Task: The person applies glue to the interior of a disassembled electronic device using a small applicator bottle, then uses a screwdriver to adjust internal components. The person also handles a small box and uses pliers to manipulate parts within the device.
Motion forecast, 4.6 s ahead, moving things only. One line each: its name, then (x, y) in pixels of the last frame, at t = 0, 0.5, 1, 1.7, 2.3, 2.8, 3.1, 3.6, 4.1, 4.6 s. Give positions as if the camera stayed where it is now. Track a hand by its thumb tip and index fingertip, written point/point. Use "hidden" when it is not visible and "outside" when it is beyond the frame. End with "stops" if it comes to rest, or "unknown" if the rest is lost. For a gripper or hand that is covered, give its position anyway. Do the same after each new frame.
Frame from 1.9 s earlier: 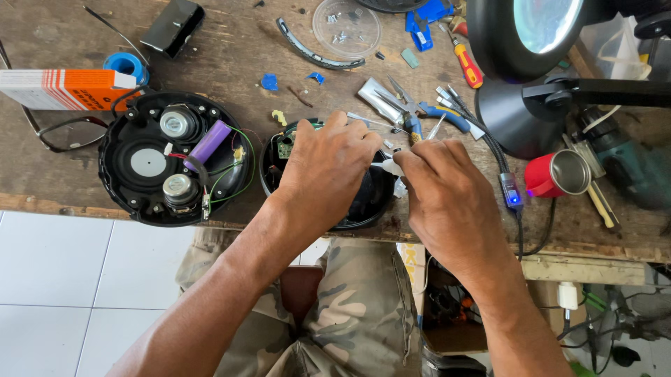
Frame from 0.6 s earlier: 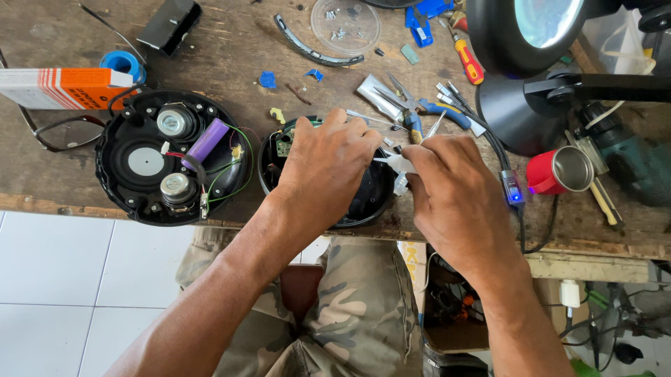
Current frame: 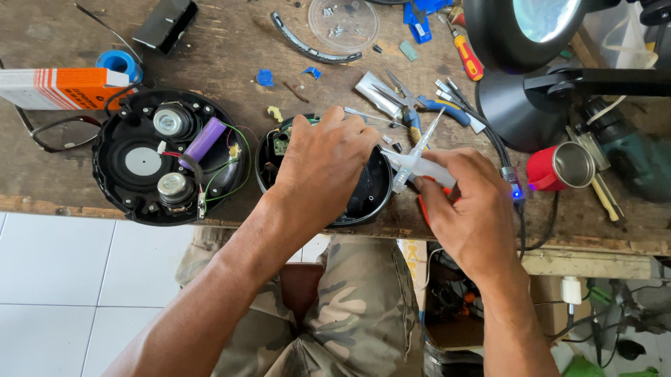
small white glue bottle: (425, 170) (407, 170) (402, 168) (403, 169) (415, 171) (409, 172) (407, 172) (408, 169) (472, 157) (486, 139)
right hand: (427, 178)/(421, 157) (407, 176)/(405, 154) (402, 174)/(401, 153) (402, 174)/(402, 155) (414, 177)/(410, 157) (405, 177)/(405, 158) (401, 176)/(402, 158) (405, 175)/(404, 155) (465, 167)/(486, 136) (474, 143)/(491, 139)

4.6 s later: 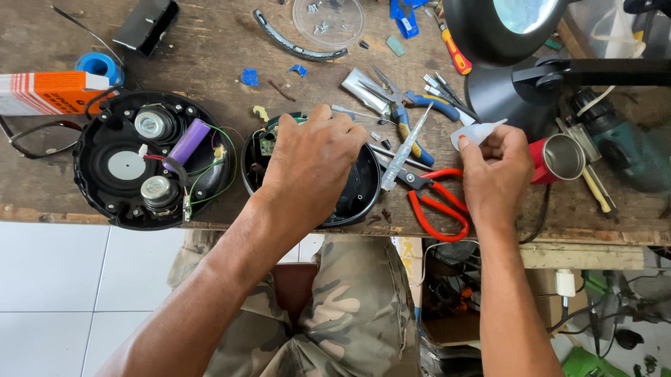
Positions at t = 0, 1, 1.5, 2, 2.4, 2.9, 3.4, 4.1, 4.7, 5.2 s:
clear-handled tester screwdriver: (404, 152) (431, 180) (386, 187) (387, 186) (391, 189) (391, 179) (402, 180) (404, 185) stops
left hand: (327, 163)/(351, 152) (331, 162)/(349, 155) (333, 167)/(352, 153) (336, 164)/(350, 156) (338, 160)/(350, 155) (337, 162)/(351, 156) (339, 158)/(350, 157) (341, 158)/(349, 158) (341, 158)/(352, 158) (337, 162)/(350, 159)
right hand: (464, 137)/(481, 133) (424, 189)/(434, 169) (387, 192)/(385, 181) (386, 188)/(382, 176) (388, 193)/(385, 177) (402, 189)/(394, 181) (398, 181)/(397, 168) (398, 186)/(396, 177) (399, 189)/(400, 180) (399, 192)/(399, 184)

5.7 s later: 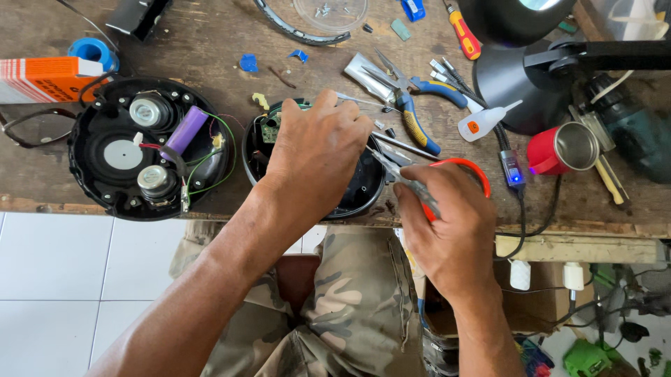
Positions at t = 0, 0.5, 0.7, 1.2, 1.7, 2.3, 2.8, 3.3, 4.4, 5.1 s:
clear-handled tester screwdriver: (406, 179) (403, 179) (402, 179) (403, 178) (403, 179) (401, 179) (396, 177) (419, 188) (403, 145) (408, 139)
left hand: (343, 147)/(354, 145) (342, 148)/(353, 145) (343, 149)/(355, 144) (342, 148)/(354, 145) (346, 148)/(355, 147) (343, 150)/(354, 146) (345, 148)/(354, 145) (343, 145)/(353, 147) (334, 154)/(344, 146) (328, 146)/(341, 141)
right hand: (403, 181)/(405, 174) (400, 182)/(398, 173) (396, 182)/(397, 173) (396, 180)/(397, 173) (398, 179)/(398, 173) (397, 181)/(398, 175) (393, 181)/(395, 172) (418, 193)/(419, 178) (384, 163)/(382, 149) (388, 154)/(386, 144)

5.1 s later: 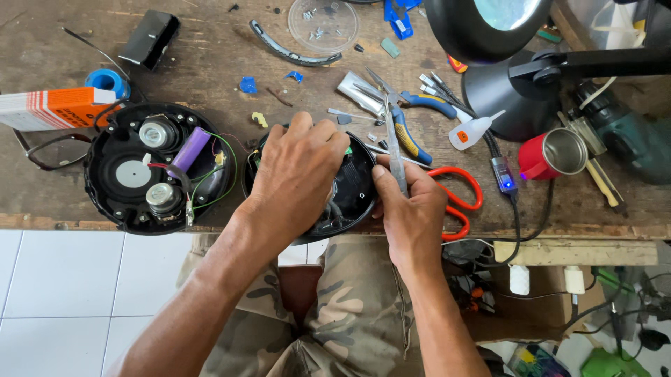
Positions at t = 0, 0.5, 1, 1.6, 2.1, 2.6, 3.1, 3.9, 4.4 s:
clear-handled tester screwdriver: (395, 153) (393, 153) (401, 188) (382, 178) (377, 174) (377, 172) (379, 175) (388, 182) (390, 180)
left hand: (320, 163)/(332, 158) (323, 164)/(331, 168) (323, 164)/(331, 167) (322, 166)/(333, 167) (326, 168)/(333, 167) (326, 168)/(333, 167) (318, 161)/(329, 170) stops
right hand: (376, 169)/(375, 158) (373, 168)/(372, 160) (396, 193)/(394, 176) (386, 187)/(381, 172) stops

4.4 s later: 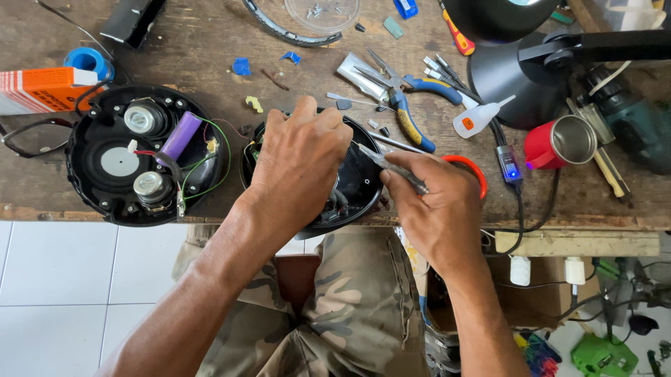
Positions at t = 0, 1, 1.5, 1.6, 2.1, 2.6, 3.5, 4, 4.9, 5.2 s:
clear-handled tester screwdriver: (395, 169) (436, 171) (431, 151) stops
black round housing with green circuit board: (312, 174) (322, 173) (317, 170) (318, 171) (317, 174) (316, 174) (305, 170) stops
left hand: (316, 148)/(330, 159) (308, 146)/(323, 156) (306, 150)/(314, 149) (311, 152)/(319, 148) (323, 161)/(324, 115) (312, 255)/(226, 182) (321, 219)/(236, 125) (315, 176)/(250, 99) (333, 224)/(232, 121) (340, 227)/(239, 121)
right hand: (387, 172)/(386, 156) (437, 180)/(439, 160) (428, 171)/(430, 163) (415, 185)/(416, 177) (382, 203)/(383, 202) (398, 167)/(395, 169) (359, 183)/(360, 189) (350, 176)/(353, 182) (340, 170)/(340, 170) (342, 160)/(350, 166)

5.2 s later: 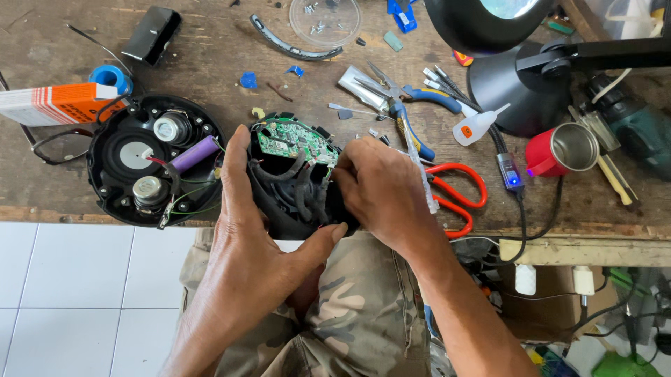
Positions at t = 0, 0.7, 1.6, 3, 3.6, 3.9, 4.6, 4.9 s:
clear-handled tester screwdriver: (417, 165) (414, 154) (400, 195) (376, 192) (358, 186) (357, 185) (359, 187) (358, 191)
left hand: (335, 231)/(240, 131) (335, 236)/(242, 135) (325, 235)/(230, 142) stops
right hand: (341, 168)/(349, 174) (399, 187)/(414, 165) (405, 207)/(406, 192) (390, 203)/(383, 197) (380, 204)/(373, 199) (381, 202)/(373, 199) (388, 207)/(380, 205) (384, 211)/(377, 208)

